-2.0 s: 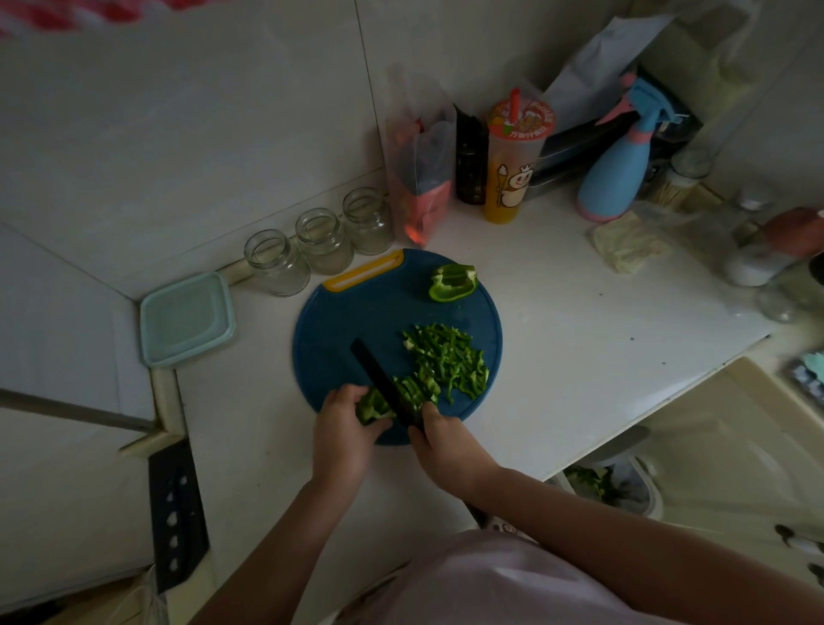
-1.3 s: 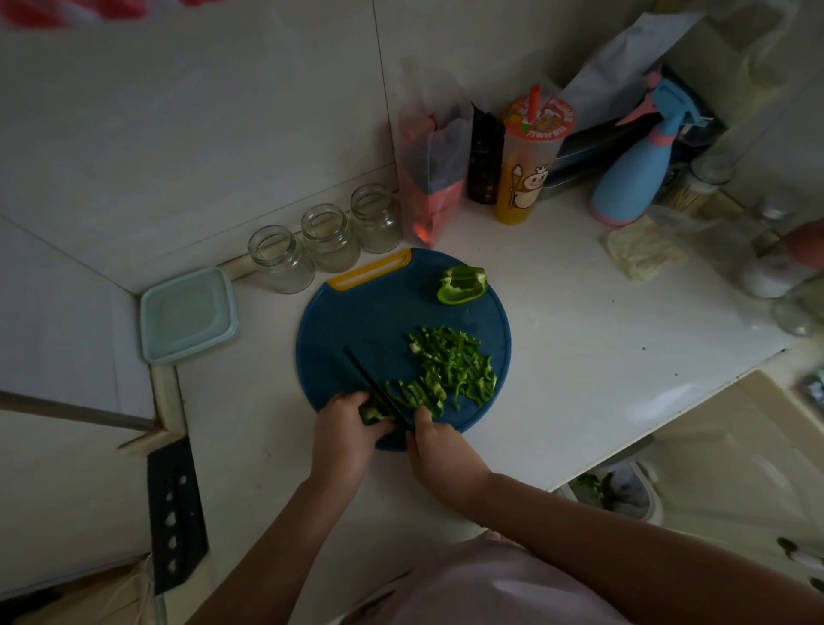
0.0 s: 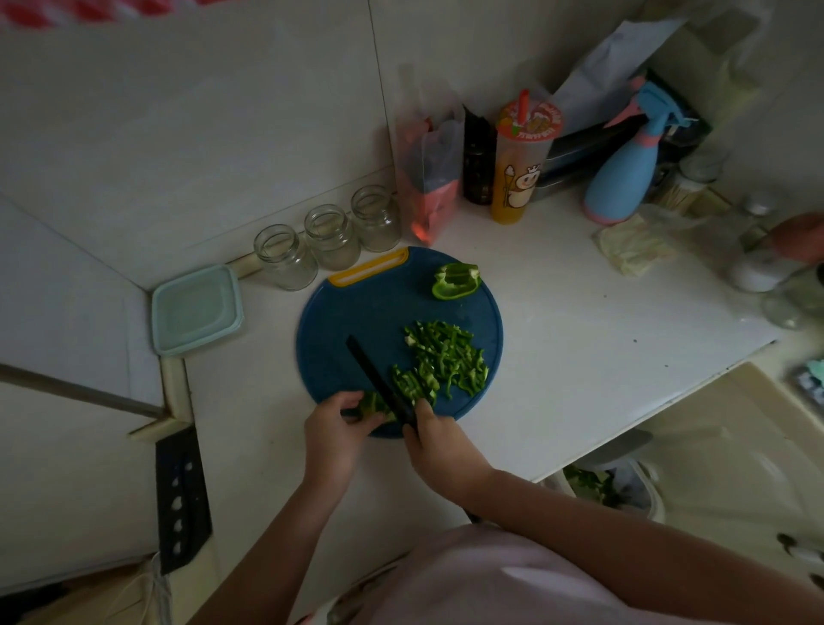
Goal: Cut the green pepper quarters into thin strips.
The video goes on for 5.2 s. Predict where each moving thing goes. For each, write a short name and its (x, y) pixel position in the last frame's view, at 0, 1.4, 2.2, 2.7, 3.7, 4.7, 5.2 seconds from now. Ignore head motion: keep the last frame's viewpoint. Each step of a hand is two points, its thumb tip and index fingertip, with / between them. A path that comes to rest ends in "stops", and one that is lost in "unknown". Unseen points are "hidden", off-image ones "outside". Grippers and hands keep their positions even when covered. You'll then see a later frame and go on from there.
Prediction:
black kitchen knife: (404, 414) (402, 425) (397, 421) (375, 404) (423, 391) (401, 418) (399, 420)
left hand: (383, 414)/(365, 394) (386, 409)/(365, 428) (375, 411)/(384, 394) (381, 407)/(366, 407) (378, 423)/(370, 407) (370, 454)/(375, 432) (362, 460)/(371, 435)
right hand: (407, 422)/(414, 420) (407, 434)/(413, 424) (414, 438)/(408, 416) (391, 416)/(388, 400) (421, 390)/(431, 391) (435, 435)/(416, 402) (433, 438)/(414, 400)

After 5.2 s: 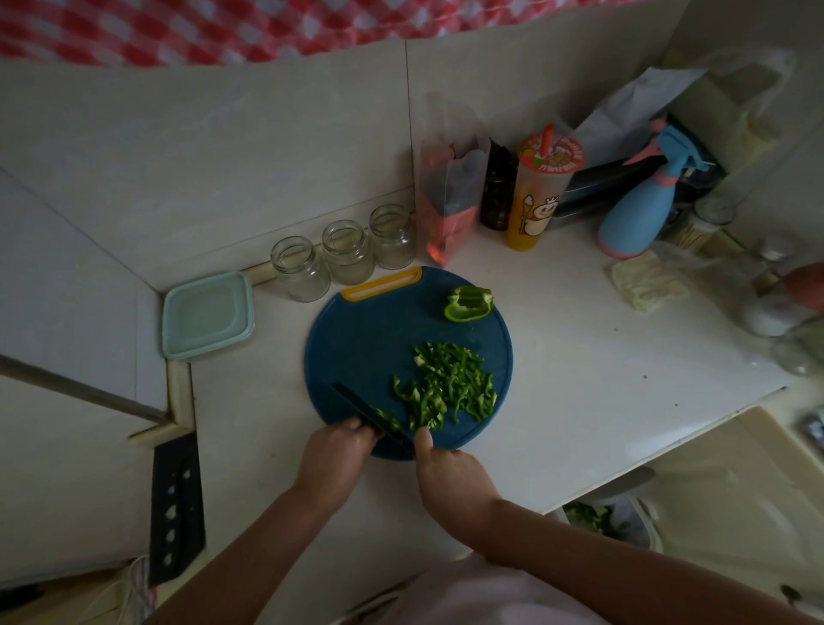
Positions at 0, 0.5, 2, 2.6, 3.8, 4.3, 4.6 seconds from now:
black kitchen knife: (404, 442) (401, 435) (402, 440) (399, 436) (394, 427) (409, 444) (406, 446)
left hand: (364, 481)/(375, 456) (372, 436)/(376, 444) (381, 430)/(374, 442) (377, 433)/(370, 446) (377, 437)/(382, 435) (383, 438)/(379, 438) (381, 436)/(378, 441)
right hand: (438, 463)/(421, 422) (428, 449)/(416, 426) (425, 461)/(417, 420) (425, 454)/(413, 431) (401, 432)/(403, 426) (411, 449)/(416, 445) (411, 451)/(417, 442)

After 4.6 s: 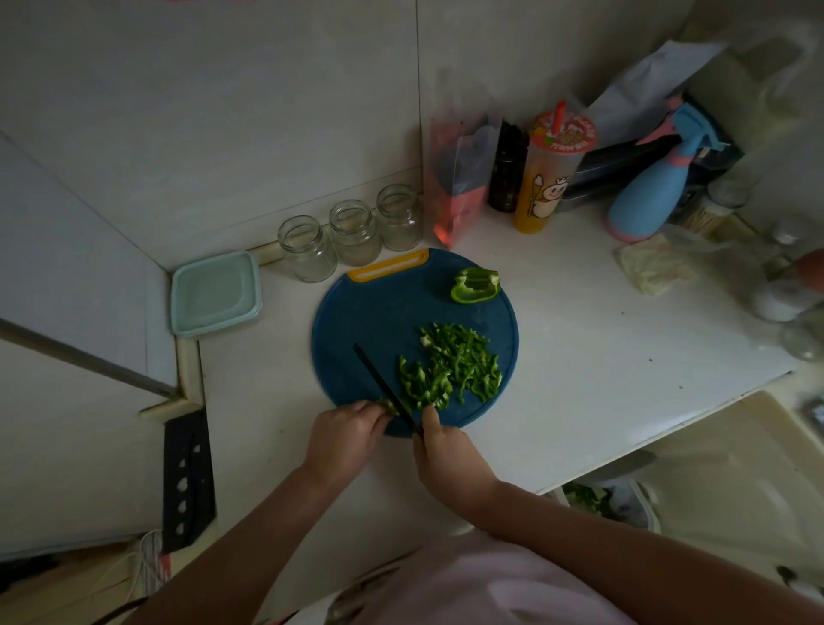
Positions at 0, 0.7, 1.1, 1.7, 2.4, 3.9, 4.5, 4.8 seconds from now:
right hand: (417, 429)/(423, 420) (410, 429)/(413, 418) (404, 413)/(410, 414) (411, 418)/(415, 415) (411, 427)/(416, 427) (411, 414)/(416, 415) (411, 429)/(417, 411) (407, 421)/(412, 424)

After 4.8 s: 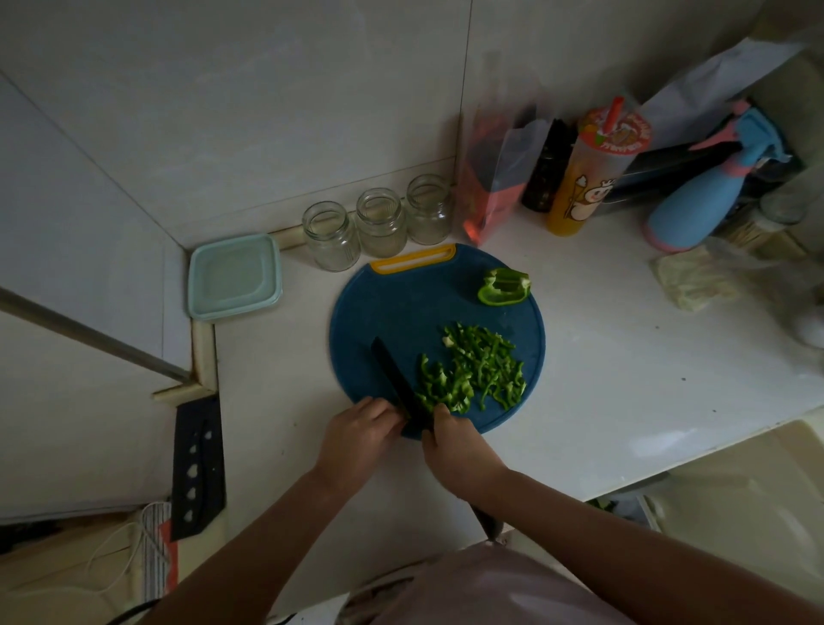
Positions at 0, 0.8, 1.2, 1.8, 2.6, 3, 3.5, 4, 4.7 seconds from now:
black kitchen knife: (422, 420) (420, 422) (419, 424) (415, 422) (441, 411) (440, 414) (443, 409) (452, 415) (540, 344)
left hand: (401, 419)/(400, 425) (380, 441)/(397, 429) (395, 446)/(404, 427) (392, 446)/(402, 425) (413, 459)/(427, 409) (429, 453)/(431, 415) (437, 421)/(424, 401) (423, 405)/(419, 398) (428, 365)/(422, 391)
right hand: (428, 425)/(432, 429) (422, 429)/(426, 428) (424, 430)/(427, 419) (428, 433)/(425, 419) (445, 422)/(449, 415) (440, 437)/(452, 415) (448, 415)/(453, 410) (464, 424)/(466, 412) (536, 345)/(539, 350)

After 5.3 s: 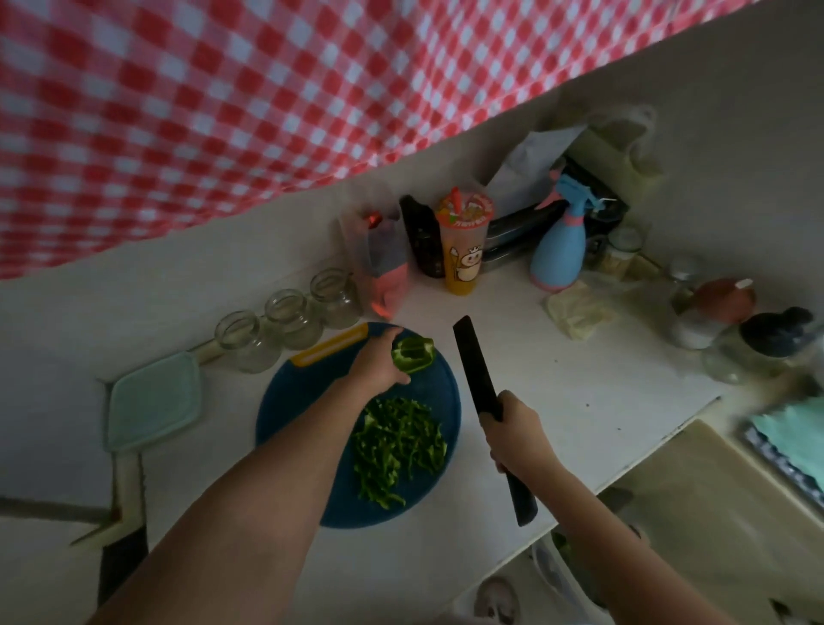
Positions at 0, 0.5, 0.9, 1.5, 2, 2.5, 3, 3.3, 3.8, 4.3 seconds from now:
black kitchen knife: (492, 415) (476, 419) (415, 471) (407, 502) (392, 485) (351, 509) (356, 512) (350, 510) (365, 501) (363, 505)
green pepper quarter with pale pith: (412, 353) (394, 354) (291, 445) (309, 503) (311, 490) (317, 497) (322, 501) stops
left hand: (409, 384)/(399, 331) (402, 373)/(386, 352) (302, 467)/(276, 432) (308, 524)/(297, 463) (328, 505)/(307, 467) (337, 513)/(304, 487) (344, 515)/(312, 487) (341, 513)/(312, 488) (350, 508)/(324, 487) (344, 517)/(320, 498)
right hand: (486, 413)/(486, 416) (469, 416)/(473, 424) (404, 461)/(422, 483) (404, 491)/(419, 504) (391, 483)/(404, 489) (354, 514)/(364, 506) (383, 523)/(372, 504) (368, 515)/(364, 503) (363, 508)/(375, 508) (382, 514)/(377, 496)

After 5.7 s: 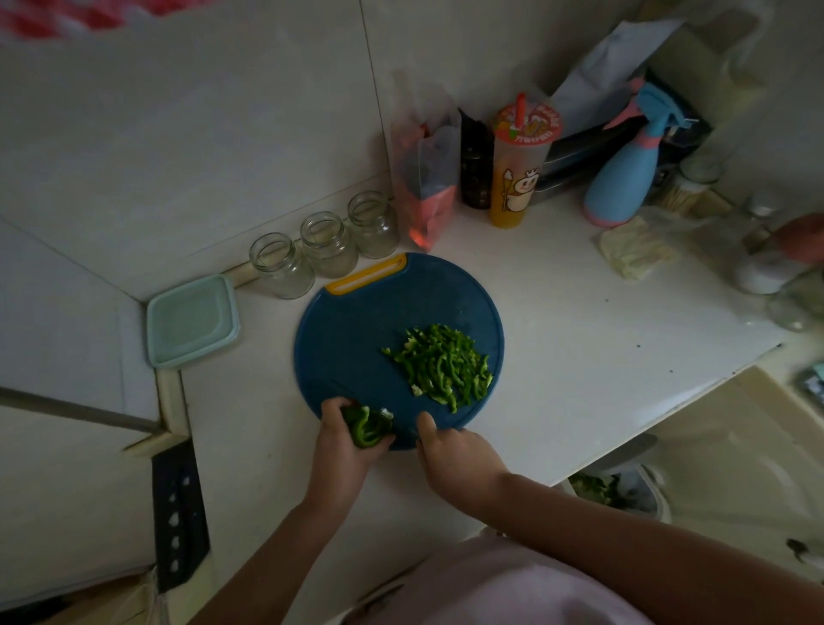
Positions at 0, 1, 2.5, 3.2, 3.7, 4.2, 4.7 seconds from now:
black kitchen knife: (408, 434) (405, 434) (401, 435) (426, 410) (404, 432) (400, 428) (406, 407)
right hand: (428, 441)/(424, 425) (432, 448)/(419, 430) (434, 451)/(417, 422) (426, 413)/(435, 406) (438, 440)/(420, 414) (434, 441)/(416, 417) (418, 418)/(417, 398)

